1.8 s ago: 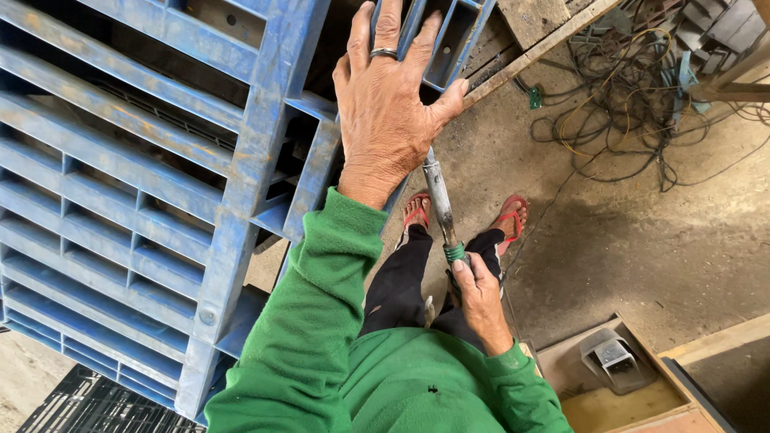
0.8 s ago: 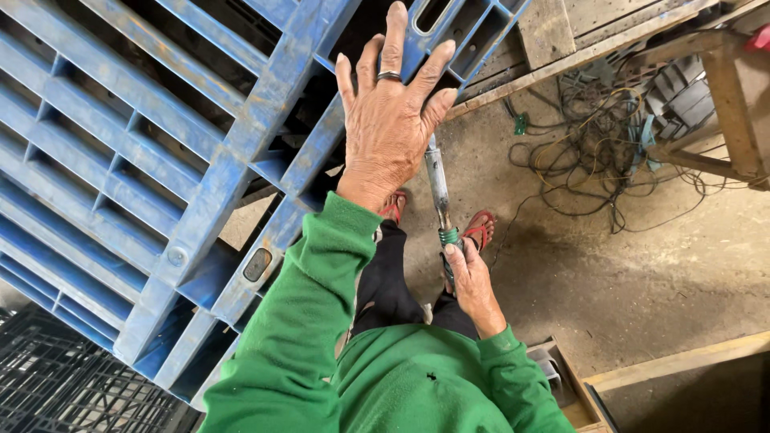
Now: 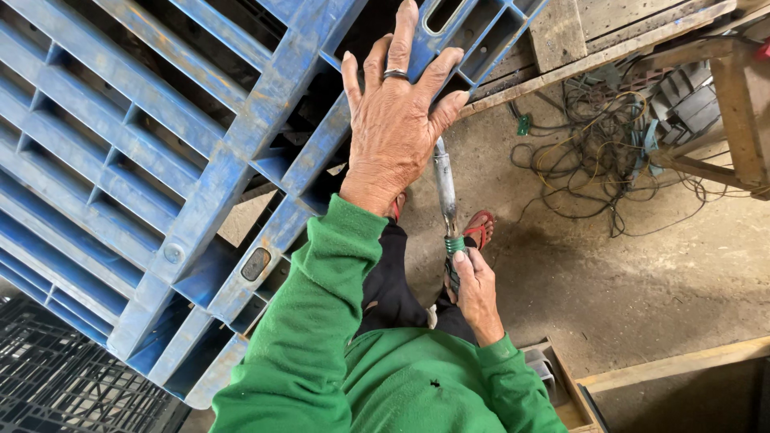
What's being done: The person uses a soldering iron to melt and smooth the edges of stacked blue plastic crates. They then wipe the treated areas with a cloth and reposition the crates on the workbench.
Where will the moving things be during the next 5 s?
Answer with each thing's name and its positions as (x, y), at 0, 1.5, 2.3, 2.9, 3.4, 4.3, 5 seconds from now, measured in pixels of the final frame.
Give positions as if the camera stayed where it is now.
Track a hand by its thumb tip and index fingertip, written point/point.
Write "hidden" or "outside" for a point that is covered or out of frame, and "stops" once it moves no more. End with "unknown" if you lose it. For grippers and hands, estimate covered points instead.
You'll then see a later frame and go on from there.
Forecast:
left hand: (469, 95)/(457, 51) (458, 100)/(445, 62) (455, 98)/(441, 60) (457, 98)/(441, 61) (453, 98)/(438, 61) (452, 100)/(435, 65) (461, 93)/(447, 56)

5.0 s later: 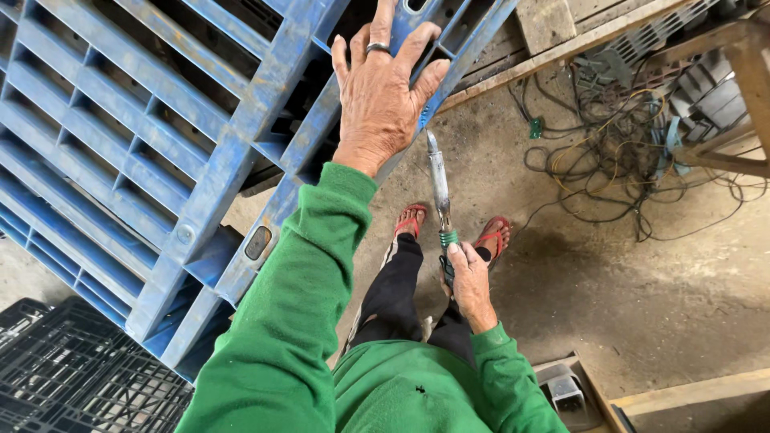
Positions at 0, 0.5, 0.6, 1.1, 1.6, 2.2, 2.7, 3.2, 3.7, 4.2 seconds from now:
green-handled soldering iron: (444, 212) (444, 210) (445, 209) (450, 208) (454, 205) (453, 203) (443, 205) (433, 214) (426, 213) (420, 215)
left hand: (448, 66)/(433, 33) (448, 62)/(434, 27) (447, 62)/(432, 26) (428, 74)/(418, 25) (426, 70)/(379, 12) (430, 68)/(378, 13) (431, 69)/outside (453, 61)/outside (464, 64)/outside (466, 63)/outside
right hand: (455, 244)/(447, 254) (452, 241)/(447, 252) (455, 241)/(448, 251) (466, 237)/(461, 249) (468, 235)/(463, 240) (467, 234)/(464, 242) (453, 237)/(448, 244) (440, 249)/(426, 259) (427, 247)/(413, 251) (425, 248)/(403, 249)

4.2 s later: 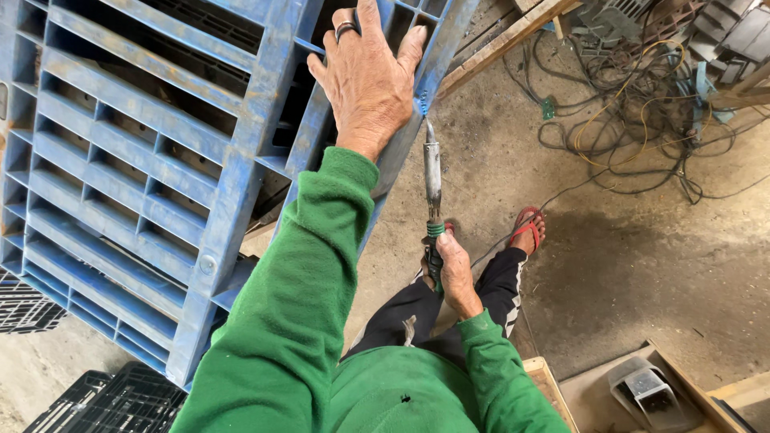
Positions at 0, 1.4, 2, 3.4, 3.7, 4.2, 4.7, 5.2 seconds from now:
green-handled soldering iron: (433, 203) (434, 202) (434, 201) (461, 205) (454, 205) (445, 201) (461, 186) (474, 159)
right hand: (445, 235)/(425, 242) (445, 232)/(424, 239) (445, 232)/(425, 239) (454, 252)/(463, 235) (441, 254)/(462, 233) (448, 241)/(451, 221) (468, 227)/(472, 201) (487, 202)/(497, 164)

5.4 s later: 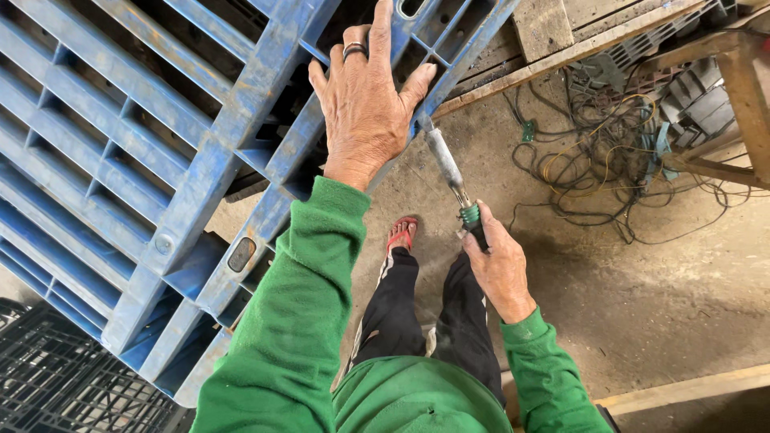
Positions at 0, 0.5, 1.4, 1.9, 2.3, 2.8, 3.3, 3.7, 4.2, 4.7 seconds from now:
green-handled soldering iron: (460, 192) (456, 200) (462, 194) (456, 202) (450, 205) (452, 207) (460, 196) (466, 187) (461, 185) (458, 190)
left hand: (432, 72)/outside (434, 67)/outside (426, 70)/(373, 10) (428, 70)/(375, 9) (429, 67)/(379, 10) (432, 72)/(380, 10) (430, 70)/(380, 11) (426, 69)/(378, 17) (423, 69)/(375, 12) (419, 72)/(372, 25)
right hand: (464, 235)/(479, 200) (457, 243)/(470, 210) (466, 233)/(483, 199) (463, 241)/(475, 207) (455, 251)/(459, 223) (457, 254)/(461, 228) (463, 241)/(478, 211) (470, 230)/(488, 198) (471, 227)/(485, 187) (469, 236)/(482, 199)

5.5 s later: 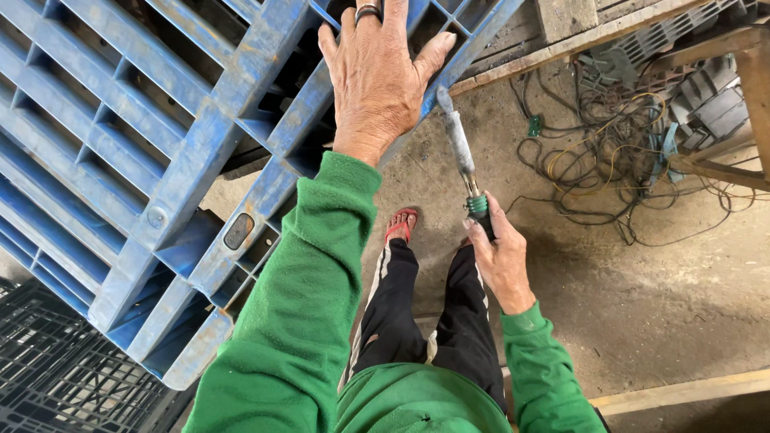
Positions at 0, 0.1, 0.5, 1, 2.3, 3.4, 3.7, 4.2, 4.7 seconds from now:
green-handled soldering iron: (468, 177) (464, 180) (466, 176) (464, 182) (453, 190) (416, 209) (422, 204) (431, 203) (454, 202)
left hand: (452, 39)/outside (450, 39)/outside (447, 34)/outside (447, 34)/outside (458, 40)/outside (477, 48)/outside stops
right hand: (471, 223)/(487, 192) (469, 228)/(483, 195) (474, 223)/(488, 189) (470, 229)/(485, 195) (455, 236)/(465, 208) (405, 255)/(415, 228) (410, 248)/(423, 221) (430, 249)/(433, 223) (454, 252)/(463, 219)

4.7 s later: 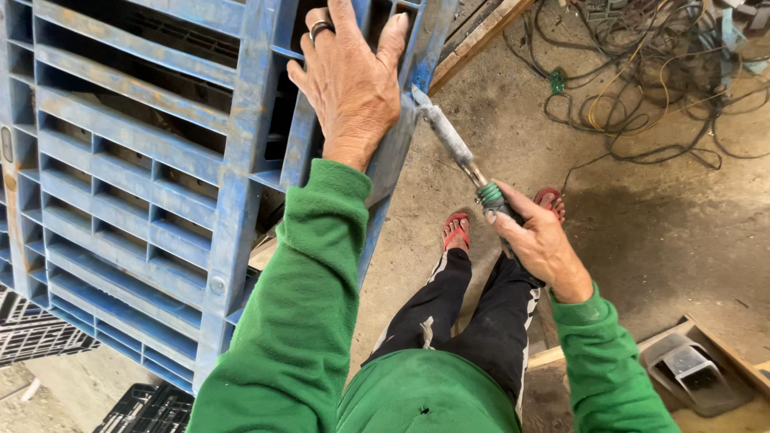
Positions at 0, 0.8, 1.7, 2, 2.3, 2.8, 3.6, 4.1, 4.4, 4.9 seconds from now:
green-handled soldering iron: (473, 172) (470, 148) (475, 150) (469, 168) (475, 174) (476, 163) (479, 157) (482, 152) (472, 152) (478, 168)
right hand: (491, 221)/(492, 186) (494, 202)/(502, 153) (498, 200)/(502, 152) (484, 217)/(494, 176) (485, 223)/(497, 187) (492, 207)/(501, 168) (496, 204)/(503, 161) (499, 198)/(506, 157) (493, 199)/(498, 157) (499, 213)/(504, 175)

